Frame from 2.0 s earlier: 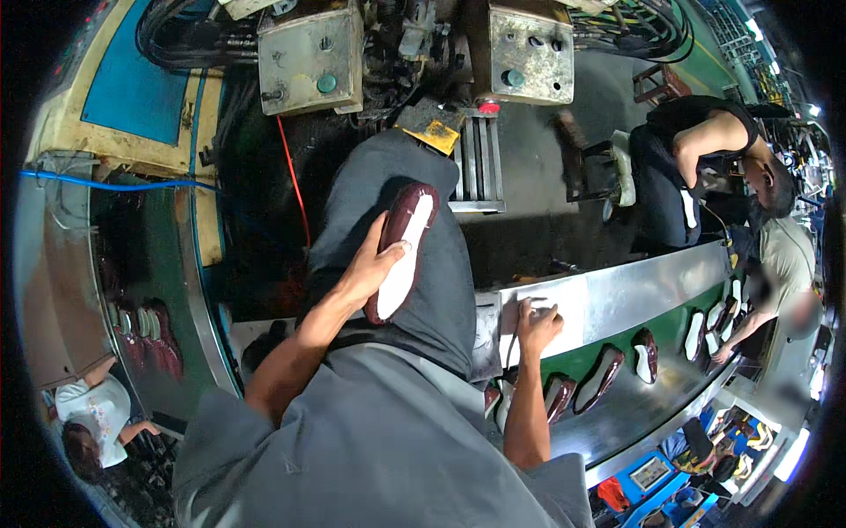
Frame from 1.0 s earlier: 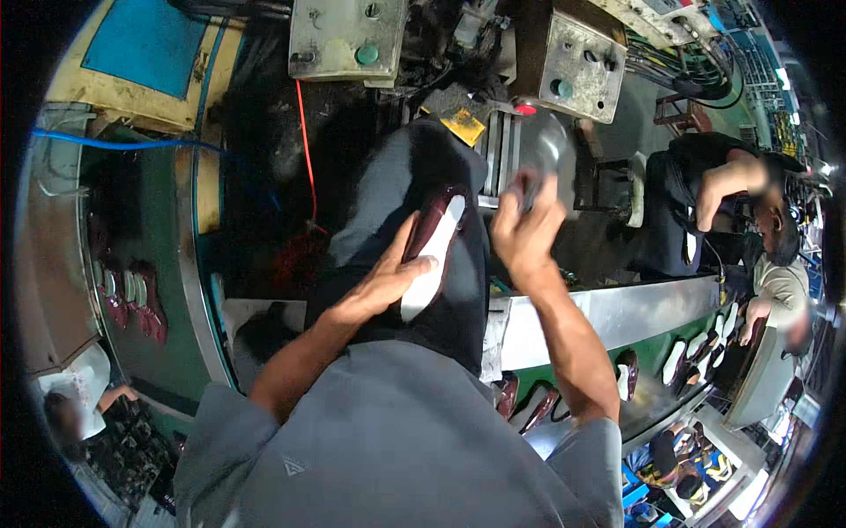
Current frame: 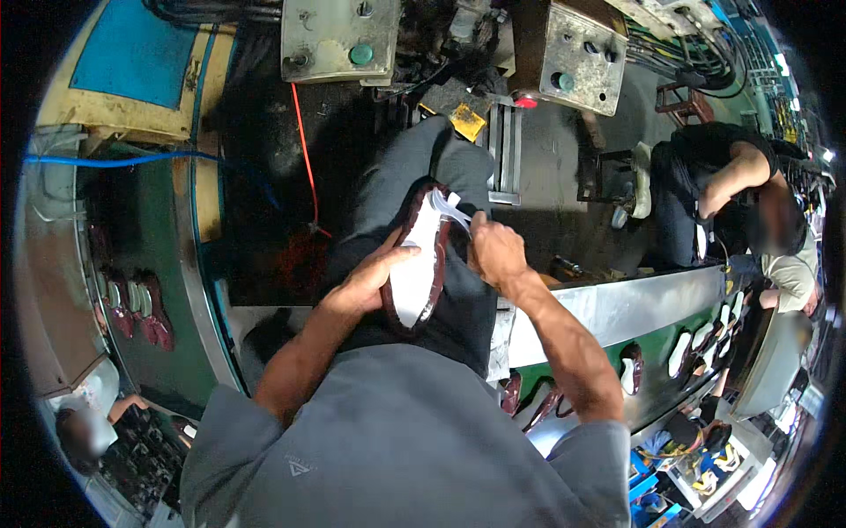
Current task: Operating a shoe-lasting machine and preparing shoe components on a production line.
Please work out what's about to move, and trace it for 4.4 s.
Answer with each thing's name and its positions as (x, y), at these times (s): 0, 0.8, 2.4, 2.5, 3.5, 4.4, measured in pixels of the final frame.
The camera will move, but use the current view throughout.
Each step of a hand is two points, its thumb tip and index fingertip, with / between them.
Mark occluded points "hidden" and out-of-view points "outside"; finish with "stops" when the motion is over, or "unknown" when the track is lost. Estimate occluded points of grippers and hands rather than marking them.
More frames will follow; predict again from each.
maroon shoe with white insole: (418, 261) (426, 262) (167, 288) (164, 282) (160, 318) (160, 318)
metal lasting pliers: (457, 216) (458, 217) (542, 337) stops
left hand: (414, 250)/(424, 227) (417, 255)/(427, 230) (206, 291)/(179, 271) (201, 297)/(174, 275) (393, 258)/(407, 240) (560, 340)/(588, 324)
right hand: (490, 235)/(493, 220) (480, 241)/(487, 230) (462, 186)/(456, 178) (481, 188)/(475, 181) (626, 323)/(632, 318) (522, 374)/(538, 363)

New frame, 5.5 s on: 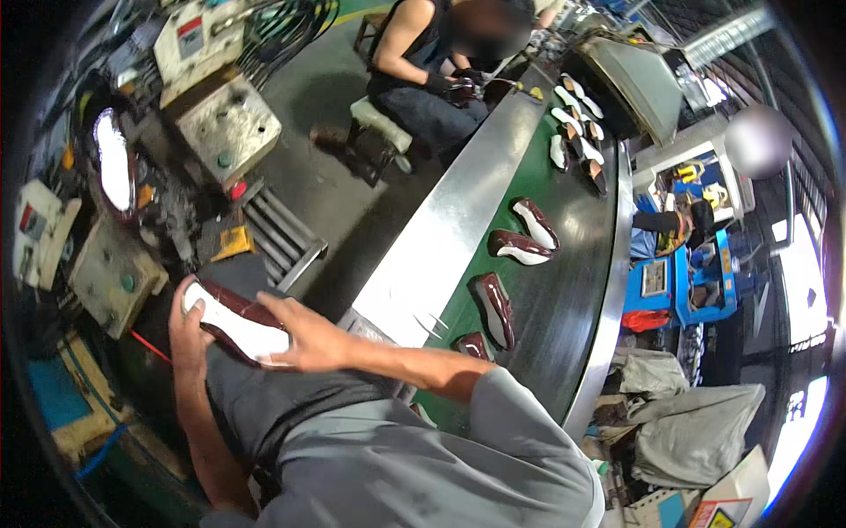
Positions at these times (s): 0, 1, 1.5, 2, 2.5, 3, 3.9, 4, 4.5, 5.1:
metal lasting pliers: (415, 314) (415, 314) (415, 314) (415, 314) (415, 314) (415, 314) (415, 314) (415, 314) (413, 305) (290, 277)
maroon shoe with white insole: (114, 161) (114, 161) (93, 252) (143, 330) (155, 276) (157, 264) (230, 318) (239, 321) (275, 340) (281, 333)
maroon shoe with white insole: (238, 323) (248, 266) (96, 136) (97, 145) (86, 112) (92, 110) (92, 126) stops
left hand: (201, 301)/(196, 278) (142, 244)/(137, 235) (82, 287)/(98, 248) (134, 348)/(143, 320) (145, 297)/(151, 275) (140, 282)/(162, 261) (227, 331)/(202, 295) (242, 336)/(211, 300) (281, 347)/(243, 332) (292, 345)/(251, 324)
right hand: (270, 357)/(263, 296) (309, 324)/(278, 297) (146, 184)/(114, 157) (136, 191)/(115, 165) (101, 131)/(92, 117) (97, 131)/(89, 115) (224, 268)/(214, 230) (233, 272)/(218, 236) (418, 320)/(429, 297) (299, 295)/(297, 280)

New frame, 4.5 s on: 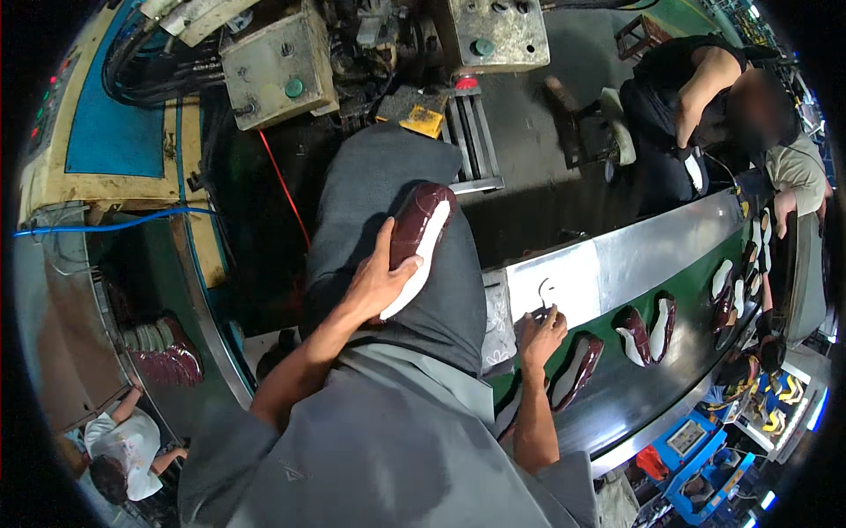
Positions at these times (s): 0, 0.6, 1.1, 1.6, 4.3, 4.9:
metal lasting pliers: (543, 306) (491, 213) (458, 200) (444, 193) (535, 288) (535, 288)
maroon shoe with white insole: (415, 249) (425, 246) (415, 250) (411, 260) hidden (178, 348)
maroon shoe with white insole: (509, 412) (509, 412) (509, 412) (509, 412) (499, 405) (469, 256)
left hand: (416, 260)/(384, 216) (426, 265)/(398, 215) (416, 262)/(392, 213) (412, 264)/(392, 227) (416, 220)/(431, 206) (456, 176)/(460, 168)
right hand: (532, 318)/(556, 307) (470, 227)/(480, 212) (485, 222)/(491, 213) (464, 213)/(468, 202) (478, 415)/(508, 412) (463, 295)/(501, 246)

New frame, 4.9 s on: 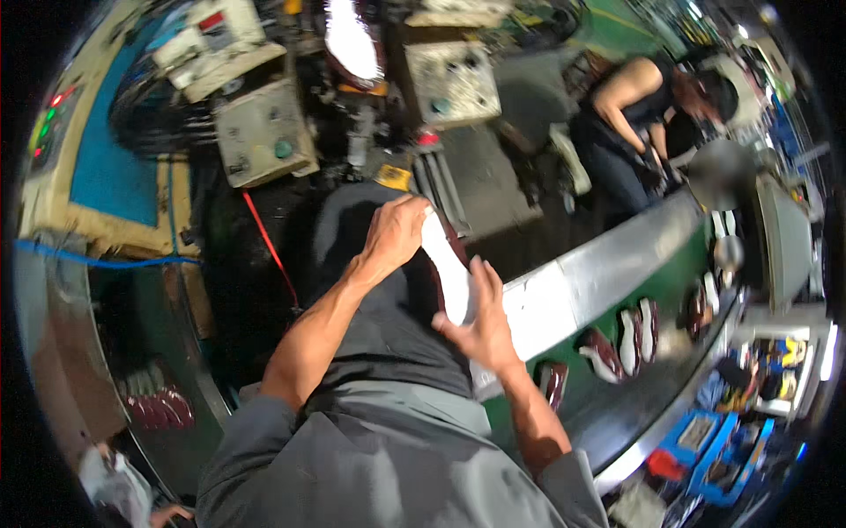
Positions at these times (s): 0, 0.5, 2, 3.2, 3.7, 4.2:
maroon shoe with white insole: (352, 37) (352, 37) (266, 195) (317, 149) (327, 185) (397, 254)
maroon shoe with white insole: (447, 268) (412, 260) (351, 9) outside outside outside
left hand: (428, 214)/(431, 207) (388, 216)/(381, 223) (225, 194)/(283, 187) (289, 145)/(335, 150) (298, 176)/(353, 190) (385, 236)/(405, 243)
right hand: (447, 316)/(474, 269) (430, 327)/(413, 291) (348, 85)/(338, 42) (314, 15)/outside (341, 115)/(329, 108) (440, 199)/(425, 171)

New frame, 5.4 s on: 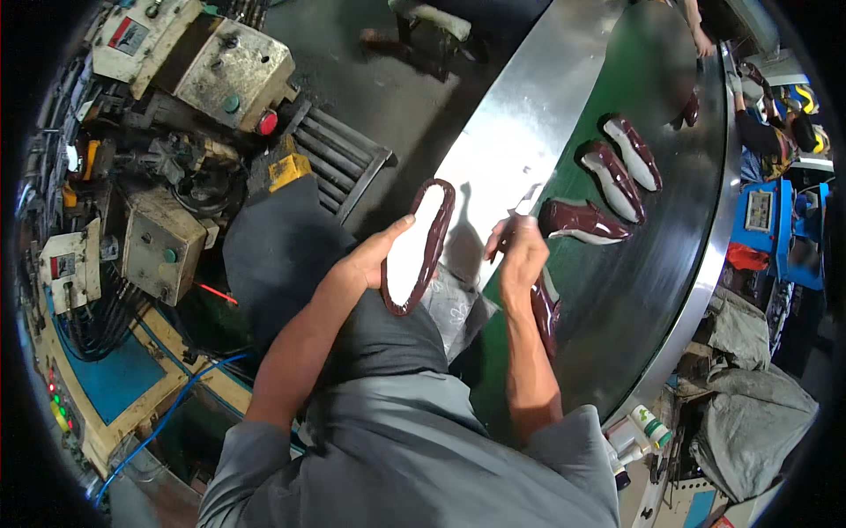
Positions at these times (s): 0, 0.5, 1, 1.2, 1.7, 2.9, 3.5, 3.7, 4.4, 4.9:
metal lasting pliers: (517, 218) (462, 209) (462, 213) (517, 216) (472, 194) hidden (456, 245) stops
maroon shoe with white insole: (418, 247) (417, 250) (424, 251) (425, 251) (422, 251) (309, 275) (261, 398) (301, 474) (327, 499) (327, 499)
maroon shoe with white insole: hidden hidden hidden hidden hidden hidden (356, 525) (356, 525) (356, 525) outside
left hand: (410, 218)/(434, 236) (413, 224)/(437, 243) (422, 226)/(435, 232) (419, 227)/(431, 229) (424, 229)/(431, 227) (287, 258)/(340, 245) (266, 404)/(264, 395) (308, 471)/(296, 485) (434, 526)/(437, 522) (382, 520)/outside
right hand: (510, 217)/(483, 235) (478, 225)/(465, 247) (476, 231)/(475, 243) (492, 228)/(471, 241) (475, 226)/(485, 211) (388, 208)/(396, 171) (236, 308)/(237, 286) (262, 264)/(267, 254) (276, 275)/(283, 269) (258, 252)/(262, 251)

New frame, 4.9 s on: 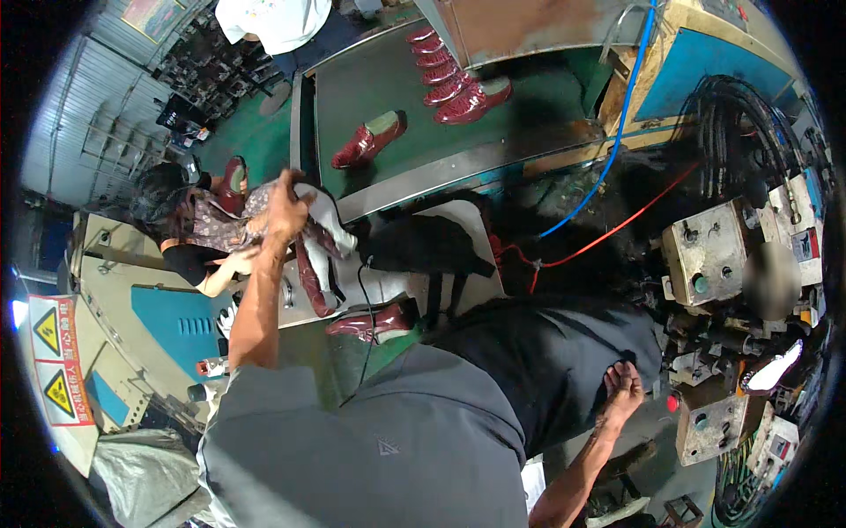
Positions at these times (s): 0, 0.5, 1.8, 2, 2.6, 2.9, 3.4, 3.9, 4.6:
maroon shoe with white insole: (773, 367) (773, 367) (773, 367) (774, 358) (722, 294) (697, 315) (675, 341) (704, 354) (724, 354)
maroon shoe with white insole: (321, 220) (625, 279) (642, 398) (671, 434) (769, 364) (771, 358) (766, 348) (773, 349) (789, 341)
left hand: (309, 195)/(300, 175) (539, 280)/(537, 259) (675, 336)/(661, 332) (765, 339)/(761, 340) (697, 261)/(692, 293) (677, 278)/(672, 308) (656, 307)/(653, 327) (679, 343)/(687, 325) (701, 349)/(703, 329)
right hand: (629, 369)/(626, 363) (601, 263)/(621, 264) (582, 414)/(617, 399) (633, 445)/(670, 439) (749, 363)/(779, 355) (748, 358)/(778, 350) (741, 356)/(772, 343) (754, 357)/(779, 348) (790, 330)/(804, 325)

